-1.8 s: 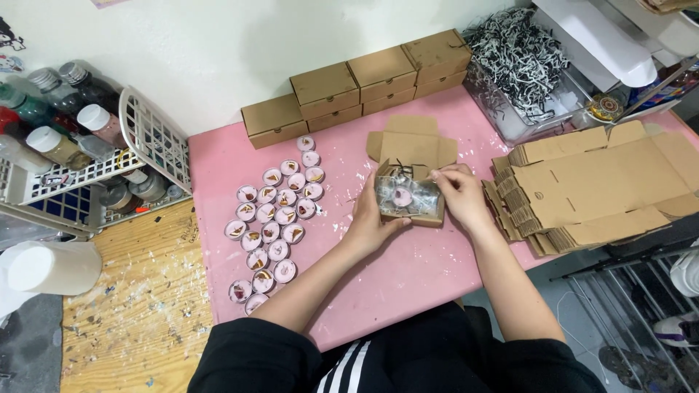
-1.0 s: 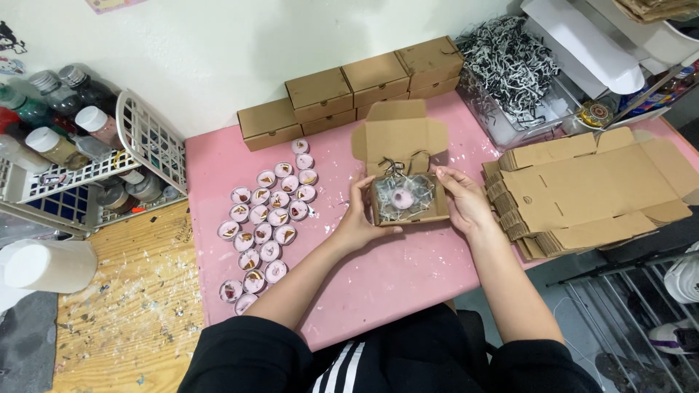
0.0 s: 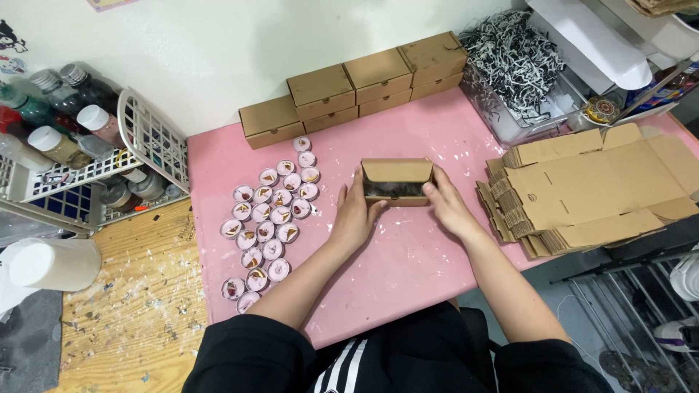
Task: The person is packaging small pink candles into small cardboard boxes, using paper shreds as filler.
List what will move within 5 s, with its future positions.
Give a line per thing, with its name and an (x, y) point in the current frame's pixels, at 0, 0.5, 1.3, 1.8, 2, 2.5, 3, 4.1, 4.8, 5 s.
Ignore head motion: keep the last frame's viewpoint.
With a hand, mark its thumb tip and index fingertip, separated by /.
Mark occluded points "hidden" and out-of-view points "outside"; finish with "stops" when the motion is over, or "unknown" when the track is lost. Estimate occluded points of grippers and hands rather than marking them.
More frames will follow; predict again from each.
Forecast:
small cardboard box: (396, 182) (396, 182) (394, 173) (390, 169) (369, 158) (250, 110) (259, 103) stops
small cardboard box: (595, 182) (595, 182) (595, 182) (595, 182) (595, 182) (595, 182) (595, 182) (605, 175) (626, 169) (595, 139)
left hand: (385, 206)/(356, 168) (377, 192)/(359, 162) (371, 189)/(366, 167) (384, 187)/(343, 145) (369, 194)/(329, 138) (253, 132)/(214, 94) (259, 119)/(230, 96) (468, 195)/(470, 178) (504, 195)/(507, 180) (482, 165)/(492, 157)
right hand: (420, 187)/(427, 160) (418, 186)/(418, 163) (417, 184)/(414, 160) (425, 174)/(426, 159) (408, 160)/(410, 153) (324, 131)/(312, 91) (334, 127)/(324, 87) (502, 176)/(520, 167) (557, 153)/(556, 146) (525, 174)/(523, 155)

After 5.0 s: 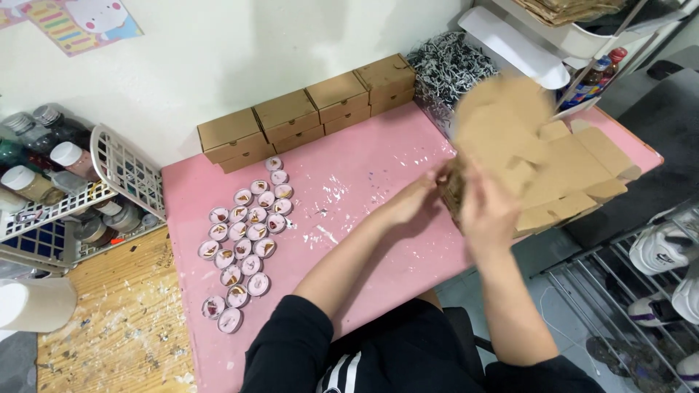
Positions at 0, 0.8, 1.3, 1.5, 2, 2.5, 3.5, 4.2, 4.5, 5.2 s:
small cardboard box: (505, 136) (370, 184) (366, 189) (366, 187) (363, 190) (367, 193) (365, 184) (366, 183) (364, 183) (371, 168)
left hand: (436, 171)/(448, 163) (341, 180)/(323, 165) (355, 228)/(339, 168) (359, 224)/(345, 171) (355, 252)/(355, 179) (358, 246)/(356, 178) (363, 221)/(358, 207) (372, 219)/(349, 174) (353, 192)/(327, 169) (365, 162)/(346, 131)
right hand: (467, 174)/(463, 157) (424, 179)/(410, 155) (404, 216)/(392, 169) (392, 209)/(391, 161) (383, 212)/(389, 171) (387, 210)/(391, 169) (387, 218)/(385, 206) (382, 220)/(381, 188) (400, 183)/(397, 164) (440, 142)/(449, 120)

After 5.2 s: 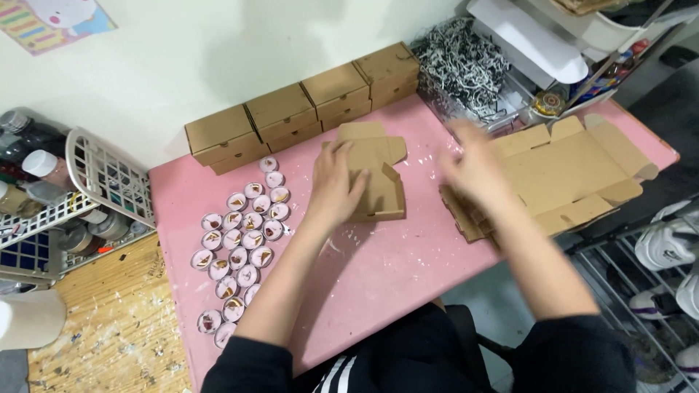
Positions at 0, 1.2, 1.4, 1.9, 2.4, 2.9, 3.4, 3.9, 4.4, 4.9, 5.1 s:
handful of paper shreds: hidden (477, 76) (456, 54) (403, 107) (380, 191) (380, 191) (380, 191) (380, 191) (364, 209) (359, 205) (365, 207)
few dark paper strands: hidden hidden hidden (495, 94) (500, 80) (463, 98) (417, 131) (360, 164) hidden hidden hidden
left hand: (362, 170)/(343, 137) (459, 93)/(463, 80) (433, 73)/(440, 59) (381, 130)/(392, 125) (372, 176)/(382, 152) (465, 109)/(467, 91) (399, 130)/(400, 135) (348, 164)/(347, 170) (356, 217)/(364, 198) (374, 229)/(366, 200) (374, 226)/(363, 210)
right hand: (441, 149)/(450, 125) (474, 123)/(475, 92) (489, 116)/(490, 106) (487, 101)/(492, 92) (494, 85)/(497, 77) (468, 100)/(466, 84) (466, 124)/(458, 111) (478, 99)/(463, 83) (384, 144)/(381, 134) (395, 196)/(375, 202) (403, 193)/(387, 203)

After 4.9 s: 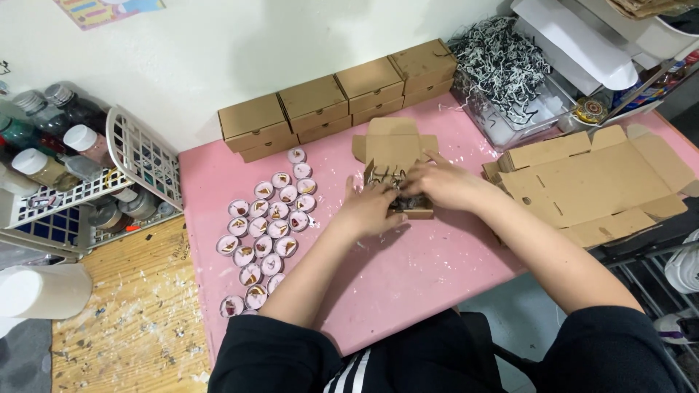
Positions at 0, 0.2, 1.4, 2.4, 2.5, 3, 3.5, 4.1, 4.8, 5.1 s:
handful of paper shreds: (398, 192) (402, 195) (399, 191) (405, 197) (405, 197) (402, 193) (377, 192) stops
small clear plastic bag: hidden hidden (494, 115) (438, 132) (431, 141) (433, 141) (386, 137) (366, 179) (363, 209) (349, 197)
left hand: (402, 220)/(395, 191) (401, 218)/(390, 201) (419, 224)/(402, 210) (414, 177)/(384, 133) (414, 185)/(390, 124) (390, 197)/(398, 186) (376, 148)/(380, 142) (377, 190)/(362, 185) (372, 191)/(373, 184) (348, 170)/(346, 164)
right hand: (426, 189)/(404, 194) (435, 187)/(416, 196) (489, 127)/(499, 110) (460, 133)/(459, 132) (449, 143)/(446, 143) (458, 148)/(453, 147) (395, 159)/(396, 159) (392, 185)/(395, 168) (387, 196)/(384, 177) (379, 211)/(374, 196)

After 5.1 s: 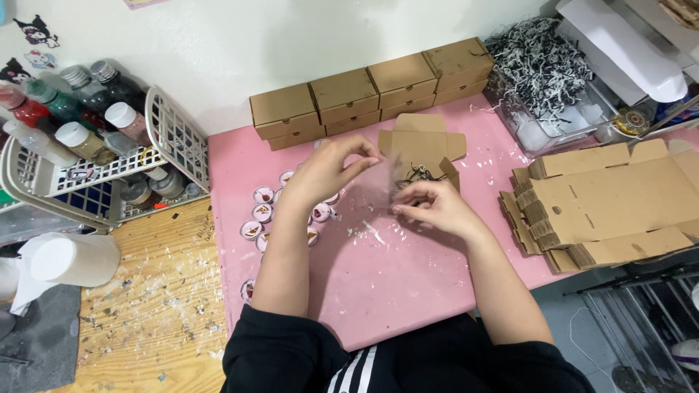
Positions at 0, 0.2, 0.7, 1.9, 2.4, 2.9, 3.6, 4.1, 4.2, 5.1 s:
handful of paper shreds: (422, 177) (422, 177) (410, 189) (420, 189) stops
small clear plastic bag: (374, 191) (364, 182) (350, 170) (349, 166) (351, 167) (340, 142) (359, 191) (368, 199) (369, 198) (408, 157)
pink tealight candle: (321, 211) (321, 211) (321, 211) (321, 211) (321, 211) (322, 212) (370, 145) (376, 169) (376, 170) (412, 166)
left hand: (376, 163)/(375, 157) (361, 149)/(356, 144) (338, 143)/(333, 139) (337, 143)/(330, 139) (337, 145)/(331, 141) (342, 144)/(336, 137) (364, 169)/(358, 164) (377, 182)/(377, 176) (377, 181)/(378, 176) (388, 136)/(384, 135)
right hand: (403, 207)/(398, 192) (402, 197)/(399, 194) (428, 174)/(428, 186) (476, 152)/(477, 140) (429, 160)/(431, 151) (326, 231)/(333, 202) (390, 151)/(392, 113) (397, 176)/(370, 146) (393, 172)/(372, 145) (430, 178)/(425, 175)

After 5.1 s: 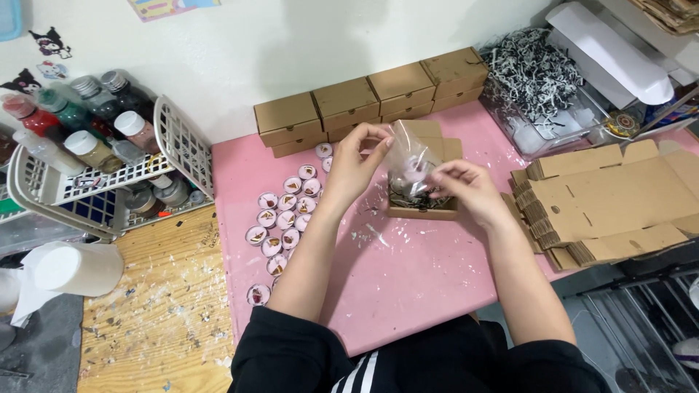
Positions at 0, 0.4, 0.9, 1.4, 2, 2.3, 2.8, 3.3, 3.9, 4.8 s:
handful of paper shreds: (421, 196) (421, 196) (421, 196) (421, 196) (426, 182) (428, 181) (432, 181) hidden hidden hidden
small clear plastic bag: (410, 162) (433, 165) (427, 181) (418, 187) (426, 193) (426, 194) (427, 195) (425, 183) hidden hidden
pink tealight candle: (415, 169) (446, 168) (438, 182) (426, 190) (432, 196) (435, 196) (438, 197) (430, 189) hidden hidden
left hand: (390, 141)/(387, 140) (406, 163)/(397, 145) (395, 170)/(394, 169) (397, 182)/(384, 177) (428, 221)/(396, 163) (423, 224)/(394, 167) (429, 223)/(395, 163) (424, 210)/(390, 160) (425, 206)/(385, 160) (404, 187)/(390, 166)
right hand: (432, 182)/(427, 180) (469, 164)/(468, 156) (457, 177)/(463, 159) (433, 194)/(442, 183) (457, 171)/(461, 172) (457, 175)/(456, 176) (458, 173)/(467, 161) (437, 191)/(458, 152) (444, 180)/(445, 159) (442, 187)/(436, 173)

